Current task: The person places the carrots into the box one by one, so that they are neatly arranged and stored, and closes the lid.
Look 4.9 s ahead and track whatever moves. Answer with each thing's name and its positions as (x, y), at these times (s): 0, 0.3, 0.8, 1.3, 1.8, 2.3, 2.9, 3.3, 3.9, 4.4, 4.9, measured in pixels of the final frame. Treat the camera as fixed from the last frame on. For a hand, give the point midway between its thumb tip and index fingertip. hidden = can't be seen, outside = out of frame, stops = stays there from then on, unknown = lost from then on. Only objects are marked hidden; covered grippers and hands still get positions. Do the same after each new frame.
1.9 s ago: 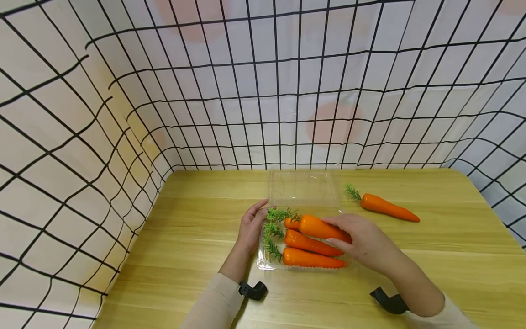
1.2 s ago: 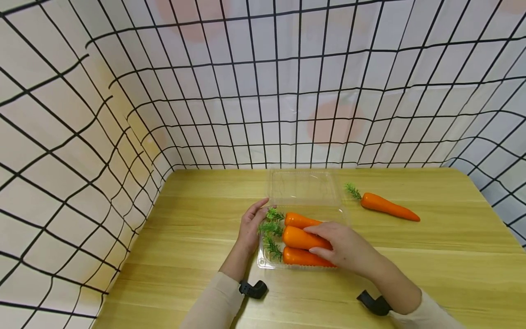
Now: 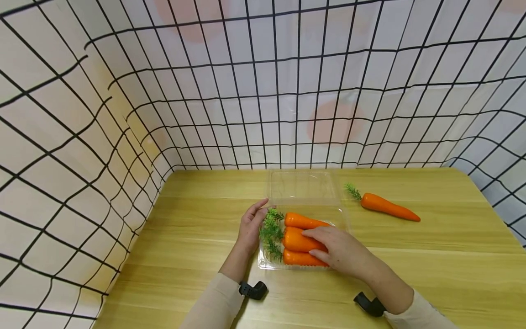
orange carrot with green leaves: (384, 206) (384, 206) (384, 206) (384, 206) (383, 205) (383, 205) (381, 204) (381, 203) (376, 196) (366, 194) (356, 197)
right hand: (310, 243) (312, 240) (339, 216) (370, 202) (385, 200) (392, 205) (389, 208) (390, 207) (386, 202) (378, 200) (368, 203)

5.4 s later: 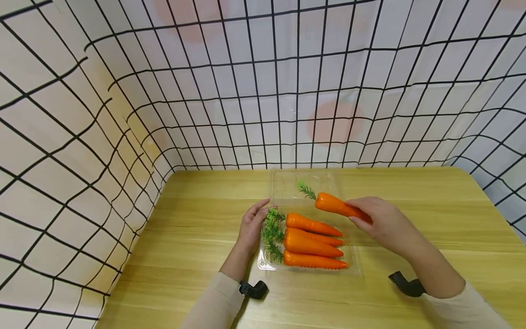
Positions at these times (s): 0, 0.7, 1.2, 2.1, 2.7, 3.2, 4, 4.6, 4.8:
orange carrot with green leaves: (306, 245) (306, 245) (306, 245) (306, 245) (306, 245) (306, 245) (307, 236) (306, 225) (306, 223)
orange carrot with green leaves: (337, 207) (308, 222) (307, 226) (308, 226) (308, 226) (308, 226) (309, 218) (308, 209) (308, 208)
clear plastic box with hinged lid: (307, 229) (307, 229) (307, 229) (307, 229) (307, 229) (307, 228) (307, 217) (306, 205) (307, 204)
left hand: (271, 204) (272, 204) (272, 204) (266, 198) (269, 204) (270, 203) (271, 195) (271, 188) (271, 187)
right hand: (350, 212) (321, 225) (319, 228) (352, 198) (347, 204) (348, 202) (348, 195) (347, 186) (347, 185)

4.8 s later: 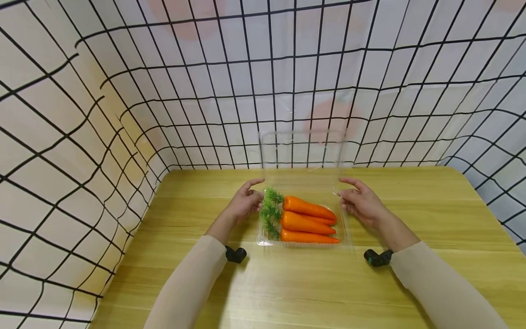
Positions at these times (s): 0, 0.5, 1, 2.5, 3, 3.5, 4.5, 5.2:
clear plastic box with hinged lid: (302, 204) (303, 206) (304, 210) (304, 216) (304, 217) (303, 217) (303, 209) (303, 209)
left hand: (267, 187) (267, 187) (267, 188) (261, 200) (261, 223) (265, 230) stops
right hand: (342, 185) (342, 185) (343, 187) (356, 207) (354, 227) (348, 232) (348, 224) (348, 224)

